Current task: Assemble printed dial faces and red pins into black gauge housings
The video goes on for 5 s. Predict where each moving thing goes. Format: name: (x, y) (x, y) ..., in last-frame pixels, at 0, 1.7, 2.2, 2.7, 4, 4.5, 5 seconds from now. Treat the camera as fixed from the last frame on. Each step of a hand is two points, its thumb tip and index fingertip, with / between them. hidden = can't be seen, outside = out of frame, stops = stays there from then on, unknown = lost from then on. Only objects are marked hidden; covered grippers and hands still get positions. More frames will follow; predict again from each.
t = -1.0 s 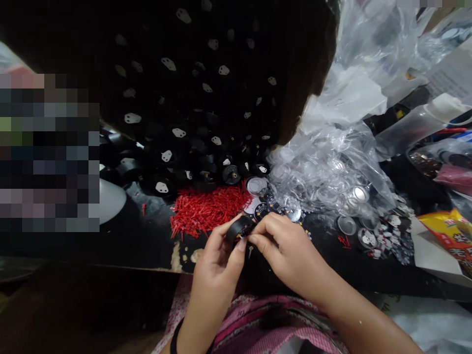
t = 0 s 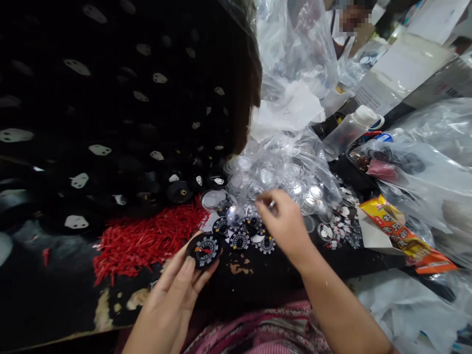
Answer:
black gauge housing: hidden hidden hidden hidden (166, 280) (195, 266) (200, 278)
printed dial face: hidden hidden hidden hidden (238, 242) (199, 265) (200, 278)
left hand: (191, 262)/(197, 242) outside unknown

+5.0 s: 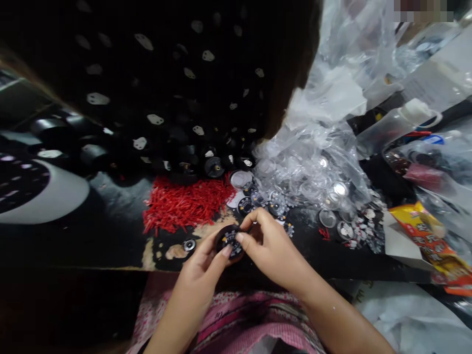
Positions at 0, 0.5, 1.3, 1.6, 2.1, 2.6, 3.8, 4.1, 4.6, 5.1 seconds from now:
black gauge housing: (230, 243) (247, 210) (269, 165) (255, 231) (250, 229) (245, 228) (195, 239) (178, 243) (174, 226) (214, 229)
printed dial face: (231, 243) (248, 208) (271, 164) (264, 181) (255, 204) (246, 228) (196, 239) (179, 243) (174, 224) (218, 228)
red pin: hidden hidden hidden hidden hidden hidden hidden hidden (209, 235) (218, 236)
clear plastic bag of lenses: (310, 165) (319, 158) (319, 154) (319, 154) (316, 151) (313, 162) stops
right hand: (240, 235)/(241, 228) (289, 188)/(283, 179) (263, 218)/(264, 196) (271, 207)/(263, 193) (299, 168)/(313, 147) (308, 186)/(306, 188) (216, 224)/(218, 224) (214, 221)/(220, 223) (212, 233)/(219, 240) (225, 234)/(230, 244)

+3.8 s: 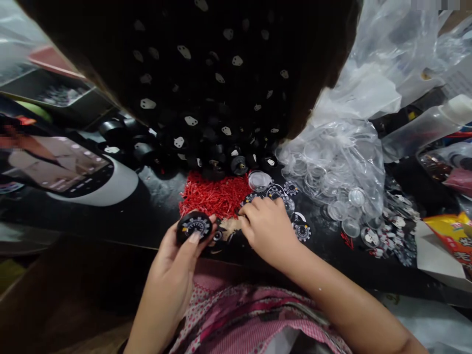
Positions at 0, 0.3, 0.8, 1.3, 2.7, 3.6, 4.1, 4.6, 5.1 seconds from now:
black gauge housing: (224, 230) (210, 231) (208, 216) (241, 222) (259, 226) (267, 237) (127, 275) hidden hidden
black gauge housing: hidden hidden hidden hidden hidden hidden hidden (176, 146) (233, 229)
printed dial face: (225, 230) (211, 231) (209, 215) (245, 221) (259, 226) hidden hidden hidden hidden
red pin: hidden hidden (238, 226) (246, 228) (259, 227) hidden hidden hidden hidden
right hand: (240, 218)/(242, 218) (239, 216)/(243, 218) (241, 225)/(246, 233) (252, 228)/(256, 237) (317, 183)/(315, 168) (274, 205)/(274, 229) (255, 214)/(247, 223) (248, 230)/(242, 227) (277, 210)/(280, 196)

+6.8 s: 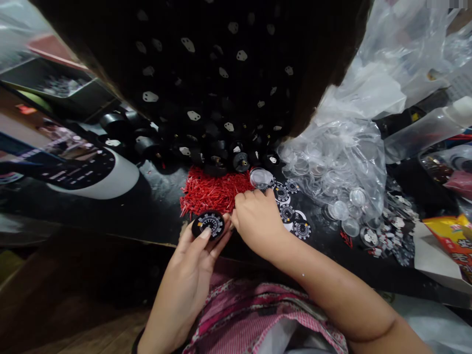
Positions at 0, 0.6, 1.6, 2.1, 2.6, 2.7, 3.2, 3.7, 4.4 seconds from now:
black gauge housing: (209, 226) (207, 226) (200, 226) (195, 226) (219, 224) (224, 224) (223, 222) (240, 219) (245, 219)
printed dial face: (209, 225) (207, 225) (201, 225) (196, 225) (220, 224) (224, 223) (223, 222) (242, 219) hidden
left hand: (209, 225)/(212, 212) (208, 222)/(211, 211) (196, 224)/(199, 212) (192, 225)/(197, 215) unknown
right hand: (237, 206)/(240, 207) (240, 208)/(243, 211) (237, 212)/(237, 216) (238, 214)/(239, 217) (240, 211)/(242, 216) (242, 216)/(243, 221) (249, 221)/(250, 230) (250, 225)/(253, 233) (253, 224)/(248, 225)

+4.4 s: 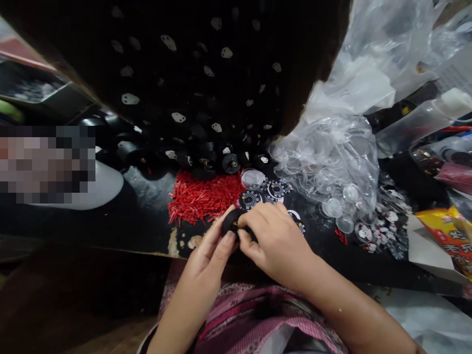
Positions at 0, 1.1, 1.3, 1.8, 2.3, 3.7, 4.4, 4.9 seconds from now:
black gauge housing: (235, 223) (236, 226) (237, 235) hidden hidden hidden hidden hidden
black gauge housing: (262, 159) (262, 159) (262, 159) (262, 159) (266, 163) (242, 225) (197, 236) (208, 225)
printed dial face: hidden hidden hidden hidden hidden (247, 226) (200, 235) (210, 225)
left hand: (230, 232)/(227, 214) (240, 226)/(239, 209) (252, 241)/(246, 217) unknown
right hand: (241, 229)/(238, 229) (233, 213)/(231, 215) (236, 202)/(246, 226) (225, 197)/(229, 202) (265, 178)/(262, 156) (248, 216)/(257, 220) (227, 216)/(228, 218) (235, 219)/(237, 224)

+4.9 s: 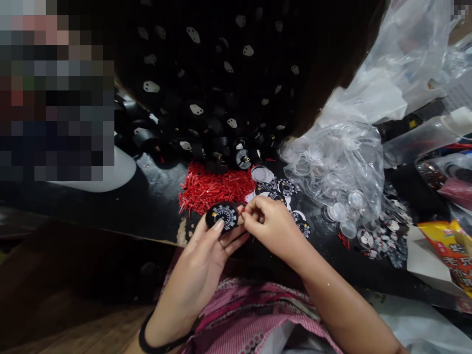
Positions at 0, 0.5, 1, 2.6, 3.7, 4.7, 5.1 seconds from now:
black gauge housing: (222, 217) (214, 214) (243, 216) (247, 220) (255, 221) hidden hidden
black gauge housing: hidden hidden hidden hidden hidden (271, 156) (255, 159)
printed dial face: (223, 217) (215, 214) (244, 217) (248, 219) (254, 222) hidden hidden
red pin: (243, 210) (244, 219) (246, 222) (248, 219) (254, 221) hidden hidden
left hand: (220, 215)/(227, 207) (223, 215)/(212, 194) (244, 223)/(240, 207) (242, 222)/(241, 205) (244, 218)/(253, 210) unknown
right hand: (245, 214)/(247, 220) (248, 221)/(251, 228) (254, 222)/(255, 230) (304, 176)/(300, 160) (303, 189)/(302, 183) (249, 181)/(248, 178) (249, 172)/(249, 148)

